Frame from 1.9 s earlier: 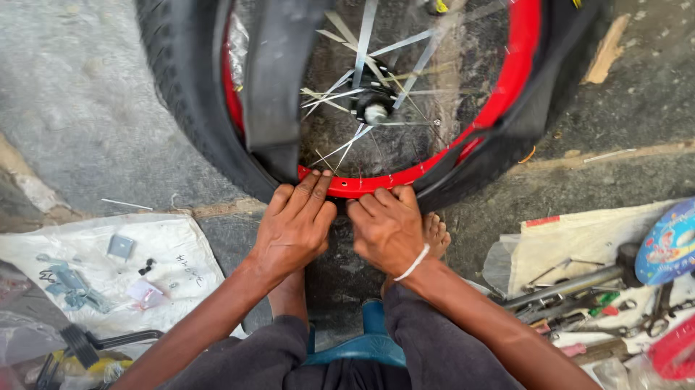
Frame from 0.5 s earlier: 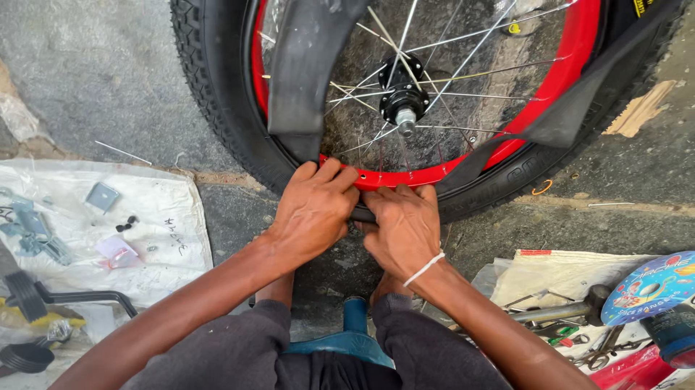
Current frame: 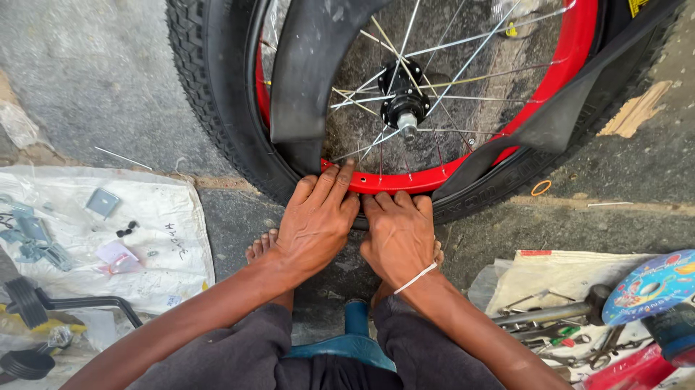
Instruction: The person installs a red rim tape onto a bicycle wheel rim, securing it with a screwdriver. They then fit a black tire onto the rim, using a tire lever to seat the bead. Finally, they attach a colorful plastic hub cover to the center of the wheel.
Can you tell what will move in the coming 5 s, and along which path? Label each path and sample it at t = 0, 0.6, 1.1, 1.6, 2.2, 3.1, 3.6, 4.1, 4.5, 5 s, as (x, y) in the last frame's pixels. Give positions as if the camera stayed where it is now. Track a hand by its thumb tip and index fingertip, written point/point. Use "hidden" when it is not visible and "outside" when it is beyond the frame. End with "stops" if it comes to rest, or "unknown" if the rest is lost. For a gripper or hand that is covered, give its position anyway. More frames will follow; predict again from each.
red-rimmed bicycle wheel with black tire and inner tube: (404, 93) (423, 102) (414, 97) (418, 92) (414, 94) (409, 94) (409, 99) (413, 101) (413, 80) (521, 146)
left hand: (348, 209)/(346, 195) (347, 209)/(349, 195) (341, 205)/(345, 190) (334, 204)/(344, 190) (335, 202)/(343, 195) (341, 216)/(348, 189) (348, 206)/(348, 196) (348, 205)/(353, 190) (360, 231)/(365, 197) (588, 131)/(482, 46)
right hand: (376, 229)/(368, 201) (370, 228)/(364, 208) (362, 226)/(371, 210) (372, 238)/(416, 215) (372, 228)/(376, 211) (372, 223)/(374, 209) (385, 229)/(379, 210) (381, 226)/(387, 216) (485, 246)/(492, 238) (447, 245)/(452, 235)

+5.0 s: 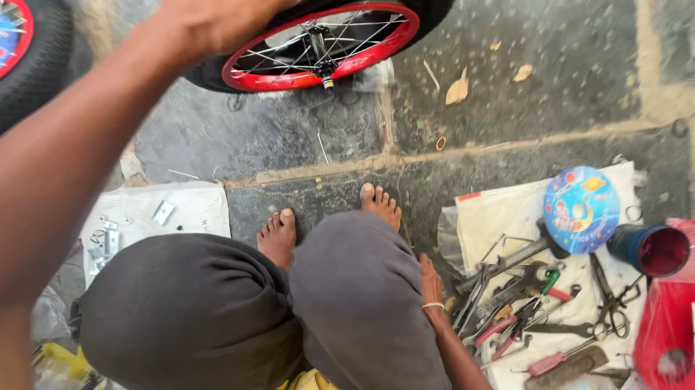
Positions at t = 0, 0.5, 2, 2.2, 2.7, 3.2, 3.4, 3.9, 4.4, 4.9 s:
red-rimmed bicycle wheel with black tire and inner tube: (320, 38) outside outside outside outside outside outside outside outside outside
flat screwdriver with reddish handle: hidden (452, 198) outside outside (412, 19) (395, 11) (398, 37) (343, 24) (384, 2) (386, 13)
left hand: outside/(290, 3) outside outside outside outside outside outside outside outside outside
right hand: (411, 266)/(415, 257) (455, 211)/(454, 216) (445, 26)/outside (460, 21)/outside (423, 56)/(432, 12) (403, 56)/(408, 14) (406, 84)/(417, 58) (336, 57)/(347, 54) (374, 49)/(383, 45) (379, 51)/(388, 39)

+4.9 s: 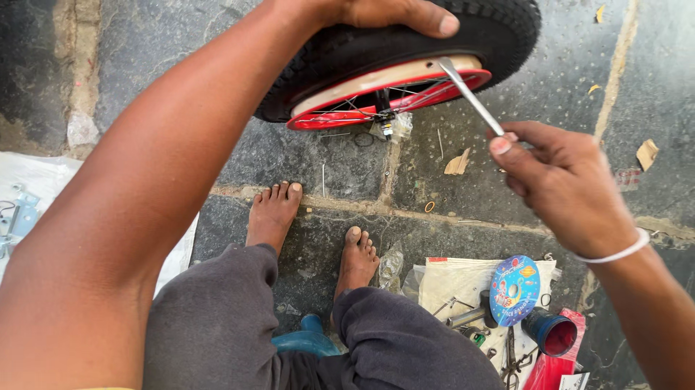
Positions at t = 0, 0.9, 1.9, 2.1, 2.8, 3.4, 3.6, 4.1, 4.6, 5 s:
red-rimmed bicycle wheel with black tire and inner tube: (393, 63) (391, 66) (396, 70) (392, 72) (390, 70) (385, 74) (370, 71) (389, 73) (354, 119) (350, 150)
flat screwdriver with reddish handle: (491, 121) (493, 109) (488, 112) (483, 115) (494, 108) (483, 110) (450, 102) (402, 114) (363, 152) (338, 176)
left hand: (441, 32)/(407, 14) (434, 25)/(410, 20) (438, 25)/(414, 23) (444, 30)/(422, 30) (423, 22)/(408, 32) (398, 19)/(383, 31) (406, 21)/(391, 34) (415, 77)/(394, 37) (320, 196)/(343, 190) (296, 230)/(320, 201)
right hand: (487, 142)/(478, 137) (492, 135)/(490, 137) (492, 132)/(490, 143) (483, 138)/(477, 137) (494, 140)/(495, 134) (476, 131)/(482, 115) (443, 114)/(453, 99) (384, 129)/(389, 127) (325, 167)/(335, 147) (340, 261)/(339, 240)

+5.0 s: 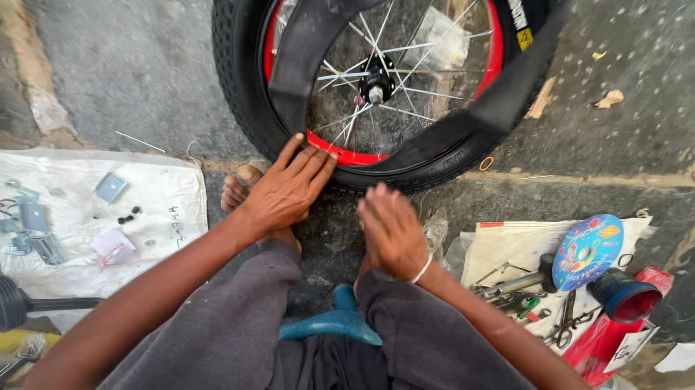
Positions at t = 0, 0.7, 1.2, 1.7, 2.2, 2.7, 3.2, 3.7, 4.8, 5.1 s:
red-rimmed bicycle wheel with black tire and inner tube: (377, 76) (375, 77) (373, 78) (366, 81) (373, 88) (382, 86) (389, 87) (388, 89) (383, 94) (369, 89)
left hand: (308, 191)/(334, 157) (325, 184)/(327, 178) (323, 185)/(326, 173) (321, 200)/(332, 174) (328, 193)/(330, 179) (330, 183)/(331, 173) (330, 186)/(332, 178) (325, 185)/(327, 178) (326, 186)/(331, 169) (323, 190)/(329, 177)
right hand: (361, 226)/(360, 206) (364, 207)/(346, 175) (349, 201)/(344, 164) (351, 197)/(346, 179) (347, 200)/(345, 179) (348, 200)/(346, 174) (347, 201)/(348, 185) (349, 199)/(347, 187) (347, 200)/(345, 174) (348, 204)/(345, 177)

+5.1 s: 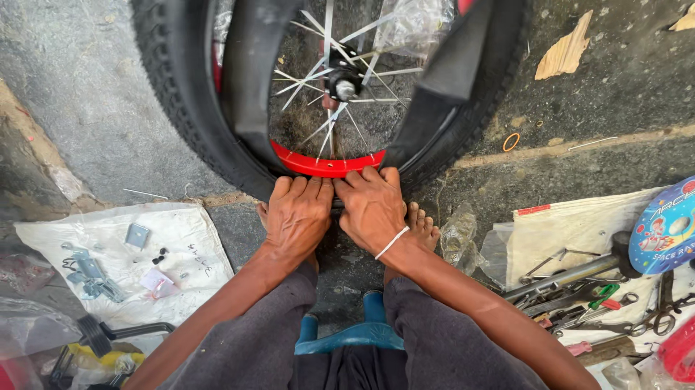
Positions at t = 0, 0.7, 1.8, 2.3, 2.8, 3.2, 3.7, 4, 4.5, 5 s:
red-rimmed bicycle wheel with black tire and inner tube: (343, 76) (334, 73) (352, 74) (348, 78) (357, 80) (354, 82) (352, 82) (349, 80) (345, 82) (345, 87)
left hand: (319, 200)/(322, 185) (318, 200)/(321, 190) (315, 194)/(317, 179) (312, 197)/(315, 180) (297, 196)/(301, 181) (304, 186)/(304, 166) (304, 190)/(303, 175) (304, 189)/(305, 174) (297, 195)/(303, 174) (303, 187)/(304, 170)
right hand: (348, 209)/(338, 181) (353, 207)/(338, 184) (347, 205)/(346, 193) (352, 205)/(337, 187) (330, 205)/(334, 191) (333, 208)/(334, 200) (326, 213)/(331, 194) (326, 213)/(332, 197) (323, 210)/(327, 192) (330, 213)/(319, 177)

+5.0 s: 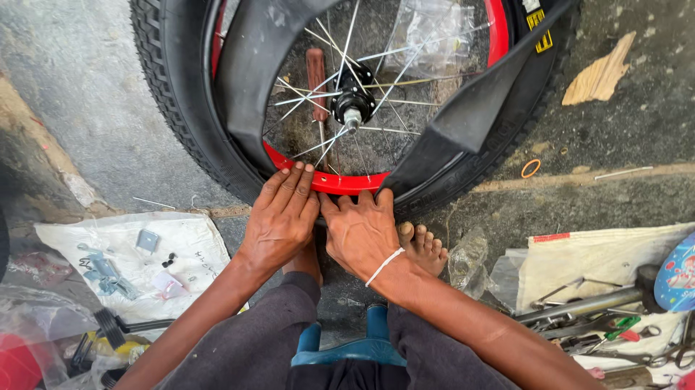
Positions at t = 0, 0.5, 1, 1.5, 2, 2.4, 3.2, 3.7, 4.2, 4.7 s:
red-rimmed bicycle wheel with black tire and inner tube: (353, 95) (352, 97) (354, 91) (351, 96) (348, 92) (367, 82) (351, 77) (352, 85) (345, 86) (343, 92)
left hand: (306, 202)/(308, 184) (306, 210)/(310, 187) (308, 212)/(312, 191) (304, 201)/(303, 189) (302, 201)/(301, 184) (298, 201)/(311, 172) (314, 190)/(287, 181) (311, 192)/(292, 186) (310, 189)/(290, 179) (302, 186)/(290, 189)
right hand: (334, 227)/(324, 190) (335, 226)/(329, 197) (335, 226)/(334, 206) (332, 224)/(329, 196) (322, 225)/(330, 205) (330, 189)/(311, 161) (325, 158)/(310, 137) stops

